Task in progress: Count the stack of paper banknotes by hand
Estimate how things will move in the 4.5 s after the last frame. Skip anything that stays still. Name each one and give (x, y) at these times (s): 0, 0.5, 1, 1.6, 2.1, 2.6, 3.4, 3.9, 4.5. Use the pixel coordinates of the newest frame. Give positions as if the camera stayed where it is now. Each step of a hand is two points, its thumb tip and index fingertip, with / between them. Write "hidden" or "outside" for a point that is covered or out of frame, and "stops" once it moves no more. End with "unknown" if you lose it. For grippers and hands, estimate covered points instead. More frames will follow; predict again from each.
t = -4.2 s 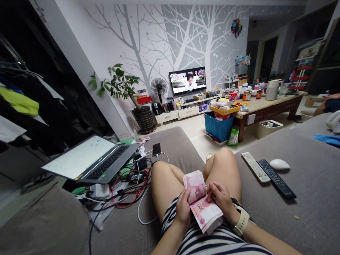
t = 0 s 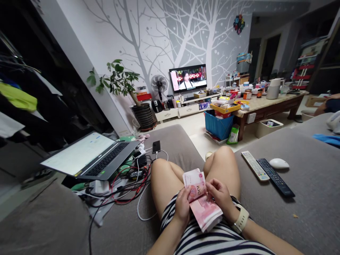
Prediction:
left hand: (192, 186)/(196, 184) (192, 185)/(196, 183) (189, 187)/(195, 188) (190, 187)/(195, 186) (192, 186)/(197, 185) (192, 186)/(197, 184) (189, 186)/(194, 188) (189, 186)/(193, 186) (184, 181)/(189, 179)
right hand: (207, 183)/(209, 191) (207, 183)/(208, 190) (206, 185)/(206, 191) (207, 184)/(207, 191) (203, 188)/(208, 188) (206, 186)/(208, 191) (206, 185)/(206, 191) (207, 184)/(207, 191) (201, 193)/(201, 182)

